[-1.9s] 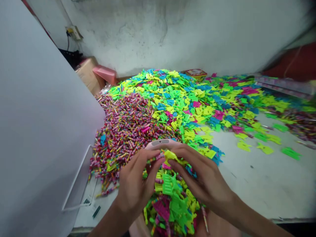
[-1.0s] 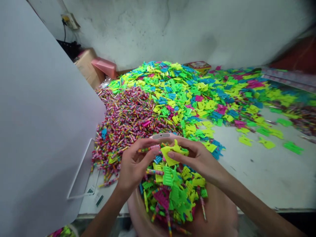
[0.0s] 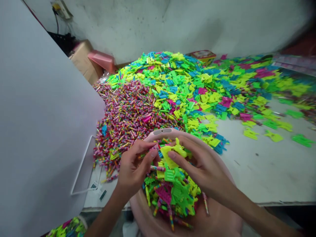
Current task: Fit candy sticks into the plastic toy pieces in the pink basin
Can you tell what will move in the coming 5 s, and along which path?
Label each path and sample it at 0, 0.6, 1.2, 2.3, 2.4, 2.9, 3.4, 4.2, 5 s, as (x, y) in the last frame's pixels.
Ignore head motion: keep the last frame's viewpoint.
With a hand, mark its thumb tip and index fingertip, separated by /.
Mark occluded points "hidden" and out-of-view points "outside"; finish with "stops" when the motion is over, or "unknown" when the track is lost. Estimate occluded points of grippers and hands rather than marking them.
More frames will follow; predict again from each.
yellow plastic toy piece: (171, 155) (166, 151) (168, 151) (170, 165) stops
left hand: (154, 151)/(157, 146) (162, 157)/(157, 144) (169, 164)/(162, 154) (145, 131)/(142, 129) (145, 131)/(142, 130) (145, 131)/(142, 133) (144, 131)/(141, 132) (145, 130)/(142, 133) (155, 139)/(163, 125)
right hand: (167, 151)/(164, 149) (162, 146)/(161, 144) (164, 146)/(163, 145) (187, 111)/(190, 108) (185, 107)/(187, 104) (183, 115)/(182, 112) (173, 92)/(174, 86) (176, 110)/(177, 106) (169, 131)/(183, 148)

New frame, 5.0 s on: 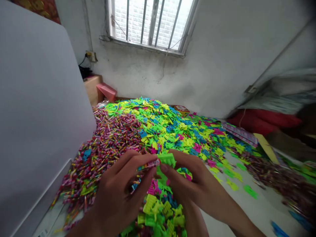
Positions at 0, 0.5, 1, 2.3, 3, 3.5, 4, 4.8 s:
green plastic toy piece: (167, 161) (165, 174) (167, 174) (158, 172) (158, 181) (153, 183) (154, 184) (152, 190)
striped candy stick: (150, 165) (142, 181) (135, 184) (144, 172) (142, 171) (142, 175) hidden hidden
left hand: (151, 168)/(159, 160) (142, 181)/(150, 173) (142, 188)/(154, 174) (145, 179)/(148, 175) (144, 174)/(148, 168) (143, 183)/(148, 175) (152, 195)/(144, 181) (132, 163)/(130, 158)
right hand: (161, 164)/(167, 178) (159, 183)/(161, 187) (158, 181)/(158, 187) (153, 171)/(152, 171) (154, 181)/(149, 162) (147, 178)/(142, 170) (150, 176)/(146, 170) (160, 152)/(161, 152)

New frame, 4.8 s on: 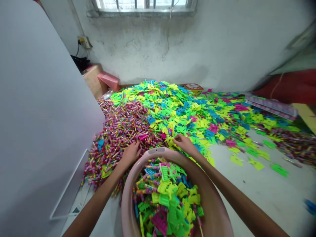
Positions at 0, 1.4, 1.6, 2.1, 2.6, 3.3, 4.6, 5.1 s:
yellow plastic toy piece: (171, 140) (165, 169) (166, 170) (163, 165) (163, 170) (157, 166) hidden hidden
striped candy stick: hidden (145, 163) (146, 164) (150, 168) hidden hidden hidden hidden
left hand: (143, 149)/(141, 145) (153, 161)/(152, 160) (154, 165)/(153, 163) (159, 172)/(153, 156) (164, 180)/(154, 170) (140, 149)/(138, 149) (152, 164)/(159, 163) (152, 169)/(158, 168)
right hand: (171, 137)/(171, 137) (161, 166)/(158, 162) (163, 169)/(159, 161) (158, 162)/(155, 161) (159, 164)/(157, 164) (183, 139)/(184, 137) (168, 167)/(163, 160) (165, 169)/(166, 171)

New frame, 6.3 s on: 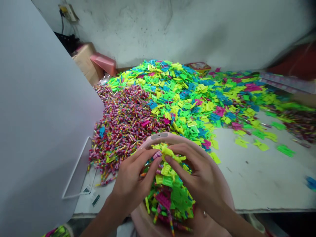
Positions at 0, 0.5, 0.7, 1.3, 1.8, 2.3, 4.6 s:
yellow plastic toy piece: (169, 154) (164, 159) (165, 158) (168, 159) (168, 162) (165, 164) hidden
striped candy stick: (156, 156) (151, 158) (149, 158) (154, 152) (154, 154) hidden hidden
left hand: (158, 160)/(162, 153) (157, 159)/(162, 160) (158, 158)/(162, 161) (152, 151)/(159, 147) (154, 156)/(161, 153) (152, 157)/(158, 153) (141, 128)/(142, 122)
right hand: (167, 155)/(166, 155) (166, 157)/(167, 160) (164, 156)/(166, 156) (165, 154)/(162, 151) (163, 157)/(164, 158) (162, 154)/(159, 157) (174, 131)/(170, 127)

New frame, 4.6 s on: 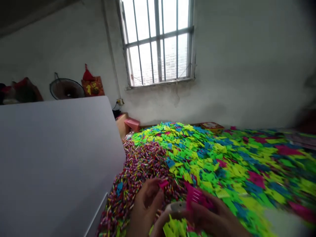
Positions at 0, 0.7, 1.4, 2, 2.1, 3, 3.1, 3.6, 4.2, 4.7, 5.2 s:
magenta plastic toy piece: (197, 198) (187, 212) (178, 205) (185, 210) (185, 212) (184, 223) (183, 221) (181, 229) (188, 228) (187, 225) (187, 225)
striped candy stick: (161, 185) (164, 186) (167, 209) (166, 206) (169, 205) (168, 218) (168, 216) hidden hidden outside outside
left hand: (161, 188)/(162, 181) (172, 192)/(175, 202) (173, 210)/(173, 203) (171, 205)/(170, 197) (173, 208)/(173, 204) (174, 221)/(175, 215) (173, 220)/(175, 209) outside/(171, 212) outside/(181, 229) (158, 193)/(158, 192) (163, 182)/(163, 180)
right hand: (192, 198)/(189, 193) (181, 205)/(183, 213) (178, 196)/(173, 202) (180, 208)/(183, 204) (180, 211)/(183, 204) (178, 216)/(177, 218) (175, 213)/(176, 215) (176, 219)/(181, 228) (182, 218)/(182, 221) (197, 187)/(204, 191) (205, 187)/(203, 184)

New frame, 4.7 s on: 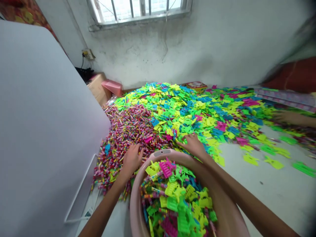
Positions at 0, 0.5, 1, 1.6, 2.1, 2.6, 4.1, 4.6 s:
yellow plastic toy piece: hidden (181, 140) (173, 157) (172, 161) (173, 161) (172, 165) (166, 172) (165, 173)
striped candy stick: hidden (147, 139) (159, 152) (160, 158) (158, 157) (160, 161) hidden hidden
left hand: (144, 148)/(143, 148) (147, 140)/(147, 139) (161, 157)/(161, 149) (159, 161)/(162, 158) (160, 162)/(158, 156) (163, 165)/(160, 162) (170, 185)/(157, 160) (169, 184)/(159, 173)
right hand: (177, 139)/(182, 141) (185, 139)/(183, 136) (168, 158)/(171, 147) (171, 162)/(165, 156) (171, 163)/(169, 151) (170, 165)/(171, 164) (161, 164)/(160, 166) (162, 164)/(159, 165)

